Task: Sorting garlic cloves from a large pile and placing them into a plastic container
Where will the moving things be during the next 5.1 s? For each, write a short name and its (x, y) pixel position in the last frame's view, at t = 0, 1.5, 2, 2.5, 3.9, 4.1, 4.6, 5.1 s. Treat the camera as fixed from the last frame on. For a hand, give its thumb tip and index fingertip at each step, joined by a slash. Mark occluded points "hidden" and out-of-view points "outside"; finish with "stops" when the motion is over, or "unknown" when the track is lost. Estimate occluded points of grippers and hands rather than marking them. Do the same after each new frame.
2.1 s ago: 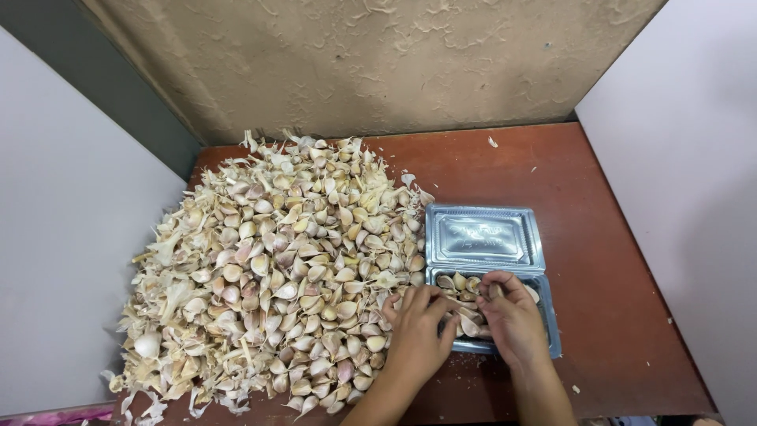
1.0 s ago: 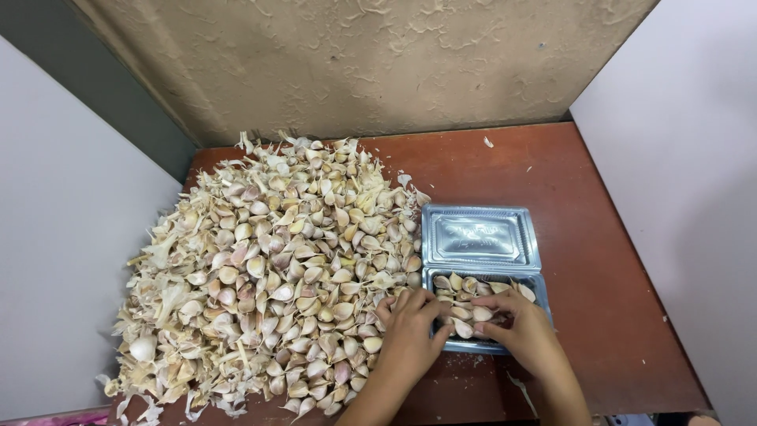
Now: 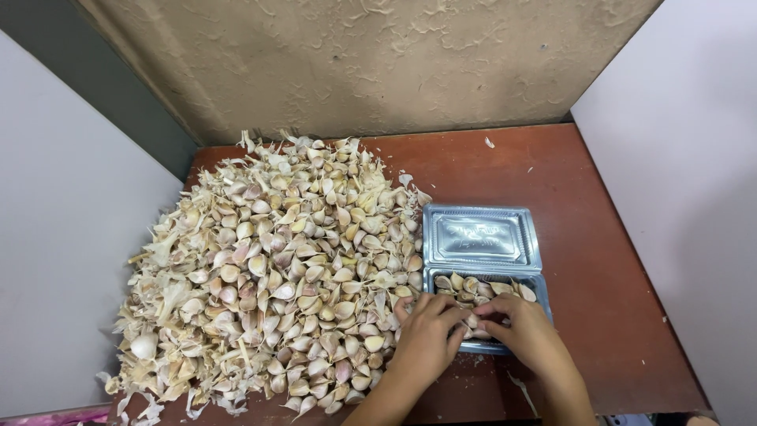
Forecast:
plump white garlic clove: hidden hidden (341, 245) (411, 273) (429, 317) (426, 315) (435, 309) (432, 315)
slender beige garlic clove: hidden hidden hidden (373, 281) (413, 304) (409, 304) stops
left hand: (466, 332)/(469, 312) (314, 309)/(286, 266) (327, 302)/(293, 262) (377, 289)/(367, 262) (408, 305)/(404, 301) (398, 302)/(398, 302) (358, 301)/(359, 279) (389, 303)/(391, 306)
right hand: (478, 323)/(473, 312) (286, 240)/(299, 240) (330, 250)/(326, 241) (388, 277)/(381, 276) (421, 318)/(397, 286) (407, 314)/(396, 284) (410, 304)/(405, 268) (407, 310)/(399, 279)

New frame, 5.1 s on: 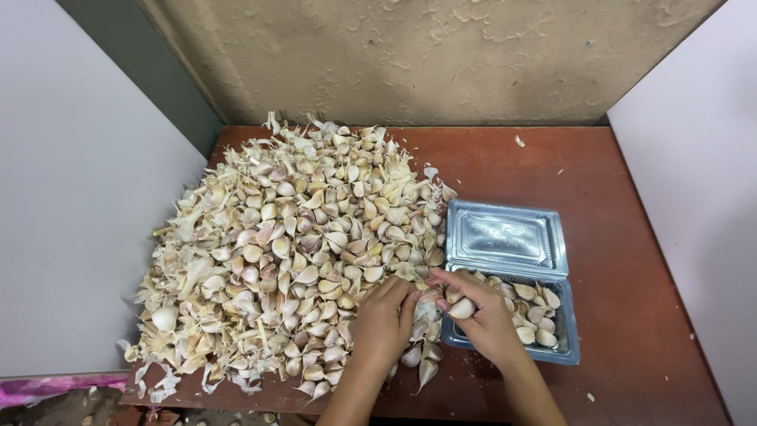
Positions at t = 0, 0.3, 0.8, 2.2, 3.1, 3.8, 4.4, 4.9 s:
left hand: (416, 294)/(417, 297) (402, 286)/(406, 281) (420, 291)/(423, 311) (405, 299)/(411, 269) (420, 299)/(417, 296) (424, 296)/(421, 292) (422, 291)/(424, 293) (422, 290)/(422, 293)
right hand: (435, 303)/(429, 270) (438, 301)/(432, 271) (436, 304)/(430, 277) (441, 301)/(441, 275) (443, 299)/(438, 287) stops

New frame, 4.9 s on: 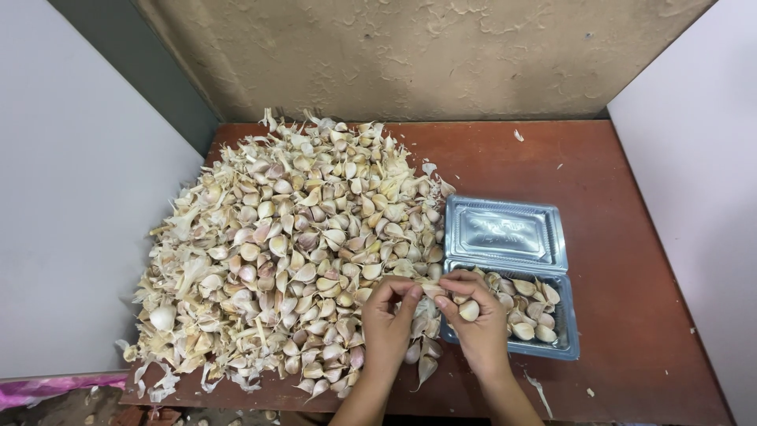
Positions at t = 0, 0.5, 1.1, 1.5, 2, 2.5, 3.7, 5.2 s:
plump white garlic clove: (468, 310) (475, 305) (543, 311) (582, 331) (576, 333) (554, 331) (567, 325) (575, 311)
slender beige garlic clove: (434, 290) (438, 286) (504, 298) (544, 330) (547, 331) (534, 331) hidden hidden
left hand: (419, 288)/(419, 291) (420, 294)/(422, 304) (482, 302)/(485, 297) (529, 343)/(540, 334) (534, 339)/(533, 316) (527, 325)/(531, 313) (528, 338)/(524, 327) (526, 329)/(525, 319)
right hand: (436, 299)/(439, 282) (444, 296)/(445, 280) (510, 304)/(506, 288) (551, 330)/(546, 317) (551, 335)/(549, 328) (541, 335)/(536, 329) (551, 330)/(544, 314) (549, 301)/(543, 297)

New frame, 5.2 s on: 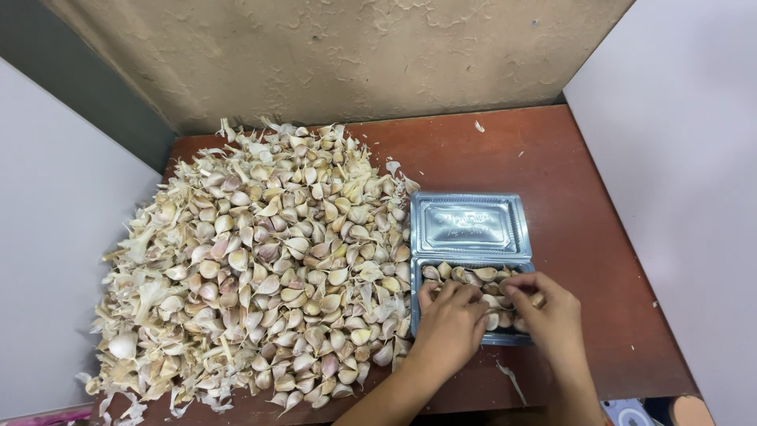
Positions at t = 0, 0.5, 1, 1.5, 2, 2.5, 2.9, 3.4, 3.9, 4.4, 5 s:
left hand: (488, 321)/(487, 311) (501, 330)/(508, 317) (508, 336)/(513, 326) (499, 329)/(497, 314) (472, 318)/(472, 306) (443, 305)/(456, 284) (454, 320)/(460, 303) (460, 326)/(463, 311) (458, 314)/(459, 310) (460, 314)/(465, 304) (449, 315)/(451, 298)
right hand: (510, 291)/(505, 288) (522, 271)/(516, 266) (538, 269)/(530, 267) (504, 316)/(504, 303) (486, 328)/(497, 306) (481, 310)/(491, 303) (491, 296)/(492, 276) (475, 299)/(472, 295) (487, 296)/(483, 276) (471, 283)/(471, 280) (482, 287)/(476, 279)

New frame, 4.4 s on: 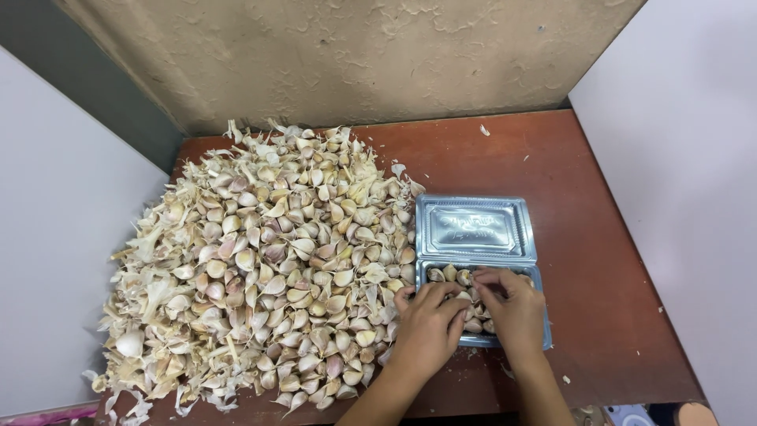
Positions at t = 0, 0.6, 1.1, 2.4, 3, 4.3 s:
yellowish garlic clove: hidden hidden hidden (342, 237) (390, 273) (401, 281)
left hand: (465, 315)/(470, 305) (454, 316)/(457, 299) (388, 312)/(387, 291) (323, 303)/(313, 275) (386, 297)/(375, 283) (359, 289)/(359, 281)
right hand: (476, 285)/(476, 282) (487, 289)/(481, 281) (433, 278)/(427, 263) (336, 243)/(336, 233) (392, 276)/(379, 260) (403, 280)/(396, 267)

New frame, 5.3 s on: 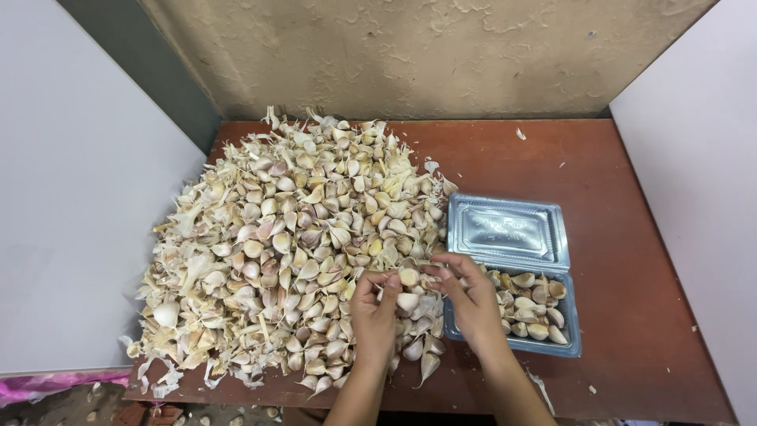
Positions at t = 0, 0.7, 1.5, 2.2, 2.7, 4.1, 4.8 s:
yellowish garlic clove: (409, 277) (452, 304) (528, 293) (517, 291) hidden hidden hidden
round white garlic clove: (407, 302) (443, 322) (475, 297) (498, 298) (498, 298) (498, 298) hidden
left hand: (394, 278)/(394, 284) (444, 300)/(443, 298) (461, 289)/(473, 284) (480, 294)/(487, 283) (479, 301)/(486, 286) (482, 303)/(496, 269) (512, 314)/(519, 299)
right hand: (441, 270)/(430, 259) (453, 310)/(440, 302) (524, 307)/(532, 283) (525, 297)/(523, 287) (504, 295)/(497, 276) (519, 284)/(513, 266) (571, 291)/(569, 272)

